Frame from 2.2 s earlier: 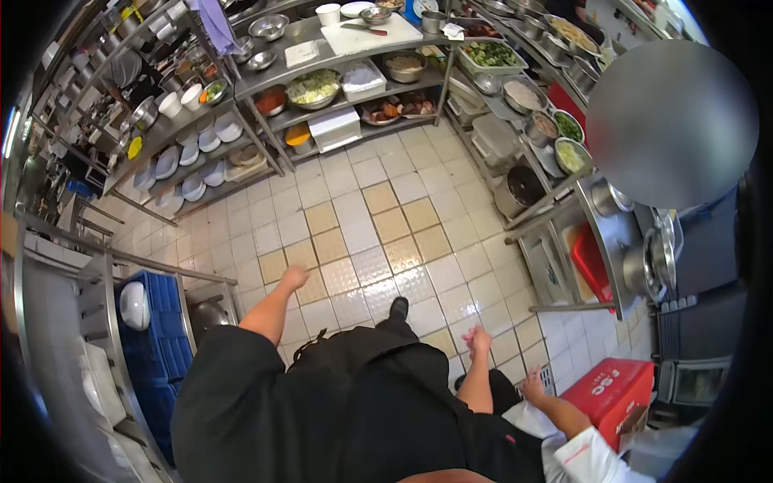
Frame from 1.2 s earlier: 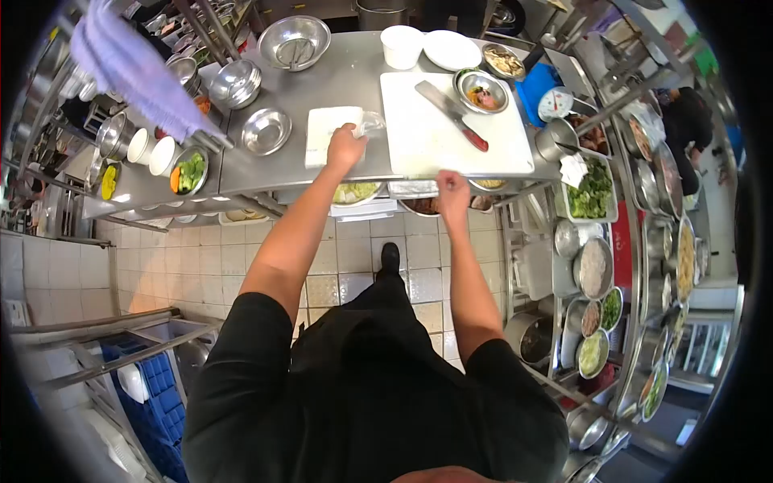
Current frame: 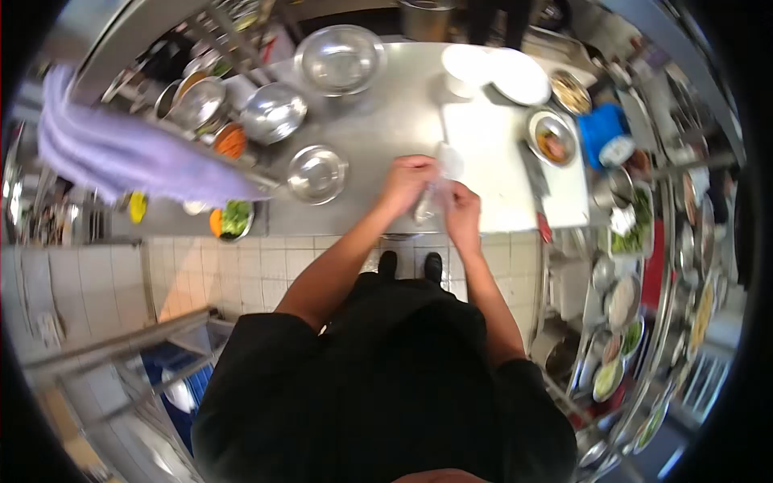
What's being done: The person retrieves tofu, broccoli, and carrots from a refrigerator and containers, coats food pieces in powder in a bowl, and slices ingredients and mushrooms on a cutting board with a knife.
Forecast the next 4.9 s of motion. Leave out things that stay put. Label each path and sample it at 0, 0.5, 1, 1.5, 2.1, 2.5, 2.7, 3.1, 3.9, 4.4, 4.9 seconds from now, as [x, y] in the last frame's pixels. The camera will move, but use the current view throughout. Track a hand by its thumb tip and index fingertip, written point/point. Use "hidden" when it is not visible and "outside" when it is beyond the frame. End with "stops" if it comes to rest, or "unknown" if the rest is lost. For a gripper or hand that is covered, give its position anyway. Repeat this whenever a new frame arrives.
clear plastic bag: [437, 181] [435, 185] [442, 185] [441, 199] [452, 215] [469, 208] [480, 211] [478, 204] [461, 202] [395, 189] [382, 187]
white slab of folded food sheets: [429, 197] [431, 195] [433, 187] [433, 201] [447, 214] [463, 205] [476, 207] [474, 199] [468, 210] [502, 195] [507, 203]
left hand: [434, 168]/[440, 168] [423, 174]/[428, 180] [421, 168]/[423, 171] [458, 198]/[460, 201] [433, 183]/[436, 185] [450, 180]/[463, 184] [458, 162]/[464, 167] [442, 147]/[454, 155] [448, 146]/[450, 161] [406, 174]/[404, 158] [509, 172]/[506, 189]
right hand: [440, 188]/[437, 186] [446, 184]/[441, 184] [482, 192]/[478, 192] [466, 196]/[469, 185] [478, 216]/[482, 214] [491, 228]/[497, 223] [494, 220]/[491, 218] [500, 216]/[497, 212] [497, 212]/[487, 202] [521, 198]/[518, 194] [529, 203]/[520, 193]

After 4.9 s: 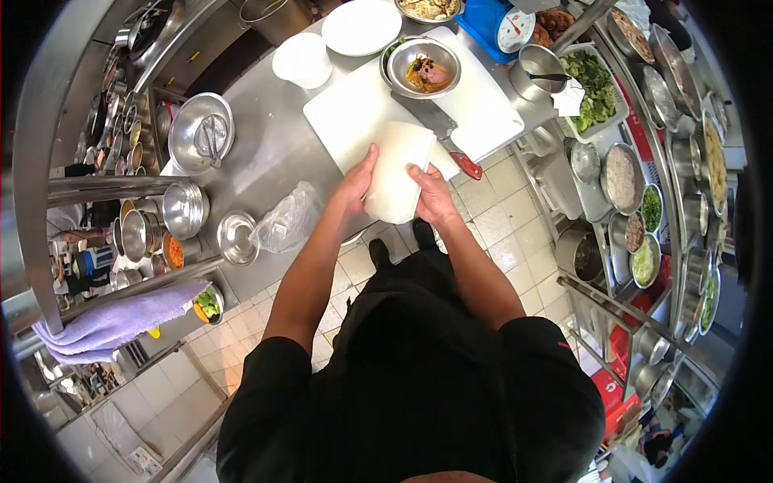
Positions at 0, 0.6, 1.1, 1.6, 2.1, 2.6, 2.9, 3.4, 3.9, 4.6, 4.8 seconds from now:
white slab of folded food sheets: [397, 173] [391, 172] [386, 168] [383, 177] [378, 171] stops
red-handled cleaver: [440, 128] [440, 128] [437, 148] [406, 151] [400, 141] [399, 158] [390, 145] [385, 160] [385, 172] [375, 178] [376, 170]
left hand: [375, 145]/[393, 156] [372, 146]/[392, 157] [380, 152]/[365, 138] [390, 157]/[383, 139] [386, 159]/[378, 145] [380, 165]/[375, 151] [375, 166]/[370, 155] [370, 173]/[366, 160] [362, 181]/[358, 168] [355, 188]/[350, 176] [350, 188]/[342, 178]
right hand: [411, 165]/[401, 158] [410, 173]/[400, 167] [453, 183]/[457, 171] [430, 170]/[434, 177] [421, 159]/[425, 167] [416, 176]/[425, 188] [408, 164]/[418, 179] [402, 184]/[413, 191] [397, 192]/[409, 202] [386, 200]/[402, 204] [391, 188]/[406, 203]

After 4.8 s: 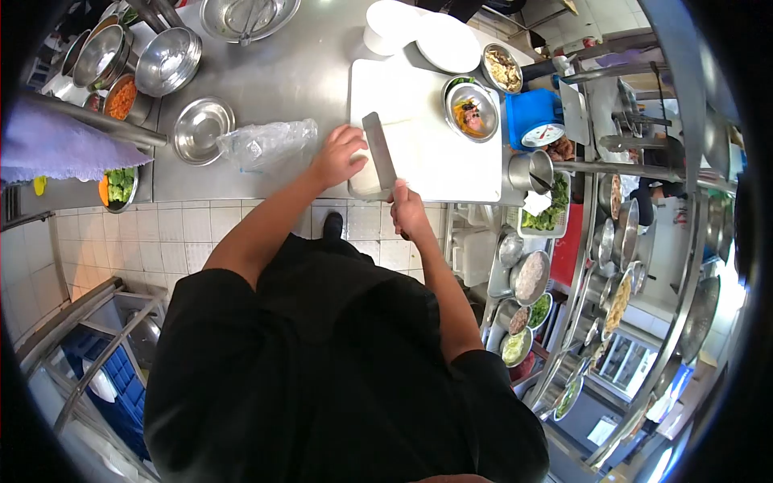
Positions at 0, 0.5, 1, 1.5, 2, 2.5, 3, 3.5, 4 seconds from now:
white slab of folded food sheets: [394, 158] [394, 158] [394, 158] [394, 158] [394, 158] [394, 158] [397, 141] [409, 145] [415, 145]
red-handled cleaver: [382, 157] [370, 166] [383, 163] [430, 195] [439, 218] [401, 213] [374, 206] [456, 188] [423, 193]
small steel bowl: [168, 60] [168, 60] [168, 60] [167, 56] [268, 82] [328, 90] stops
left hand: [361, 157]/[363, 144] [356, 168]/[358, 157] [352, 160]/[351, 146] [171, 72]/[171, 74] [234, 92]/[248, 90] [340, 151]/[344, 129] [398, 164]/[398, 142] [394, 145]/[370, 125] [435, 160]/[413, 122]
right hand: [397, 181]/[392, 200] [386, 194]/[381, 213] [403, 185]/[391, 209] [441, 226]/[417, 239] [445, 247]/[421, 255] [409, 236]/[385, 248] [392, 210]/[370, 235] [469, 212]/[449, 230] [444, 196]/[433, 220]

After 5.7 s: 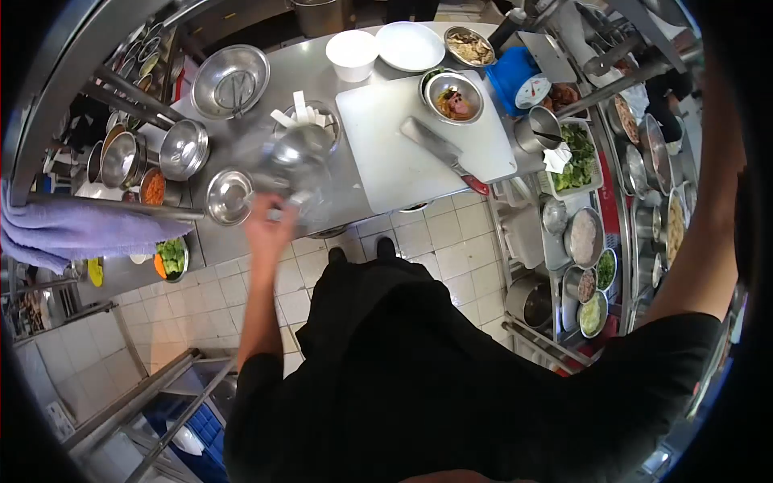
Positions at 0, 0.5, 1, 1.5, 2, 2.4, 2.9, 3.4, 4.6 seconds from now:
red-handled cleaver: [442, 151] [442, 151] [442, 151] [442, 151] [440, 152] [449, 169] [442, 170] [444, 172] [438, 169]
dark mushrooms: hidden hidden hidden [398, 166] [416, 155] [418, 156] [429, 156] [431, 153] [425, 158]

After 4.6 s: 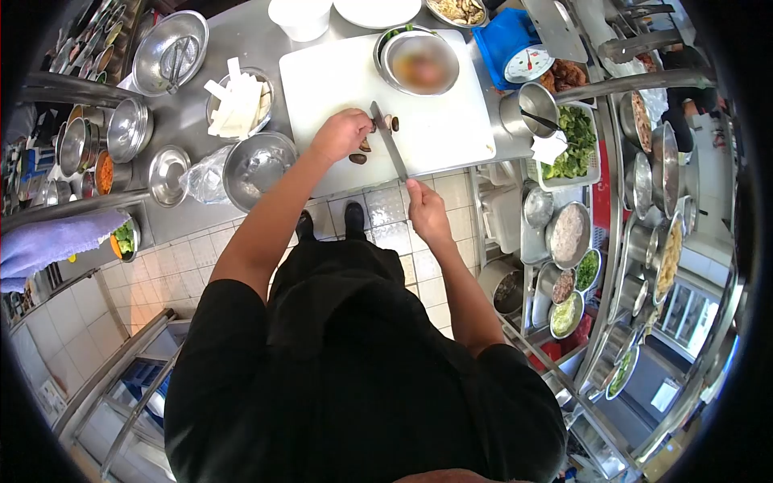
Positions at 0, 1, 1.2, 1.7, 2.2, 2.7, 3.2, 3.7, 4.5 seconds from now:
red-handled cleaver: [391, 147] [382, 144] [387, 149] [377, 151] [378, 159] [380, 157] [372, 156] [368, 163] [407, 178]
left hand: [366, 127]/[366, 126] [358, 130]/[361, 128] [363, 149]/[365, 145] [364, 150]/[364, 147] [362, 153]/[363, 150] [354, 163]/[357, 157] [354, 162]/[357, 158] [350, 162]/[357, 157] [388, 182]/[386, 147]
right hand: [411, 181]/[409, 187] [407, 175]/[406, 180] [414, 182]/[413, 187] [404, 184]/[405, 184] [405, 191]/[405, 191] [410, 191]/[410, 192] [401, 192]/[402, 192] [399, 194]/[401, 193] [424, 208]/[436, 186]

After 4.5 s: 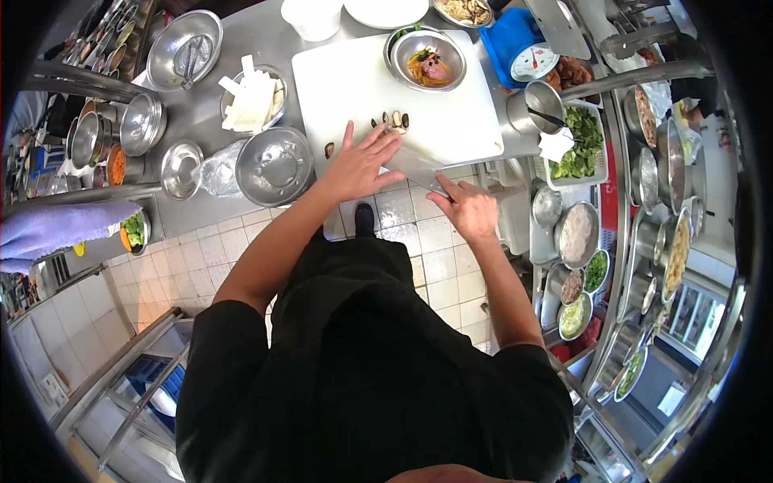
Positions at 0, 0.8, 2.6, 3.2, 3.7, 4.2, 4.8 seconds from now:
red-handled cleaver: [417, 171] [386, 169] [398, 127] stops
dark mushrooms: [391, 124] [359, 123] [271, 164] stops
left hand: [398, 174]/[397, 141] [367, 129]/[358, 113] [269, 316]/[271, 317] [159, 283]/[162, 280] [84, 285]/[84, 280] [63, 247]/[64, 247] [59, 266]/[60, 264]
right hand: [434, 200]/[445, 179] [397, 189]/[392, 214] unknown

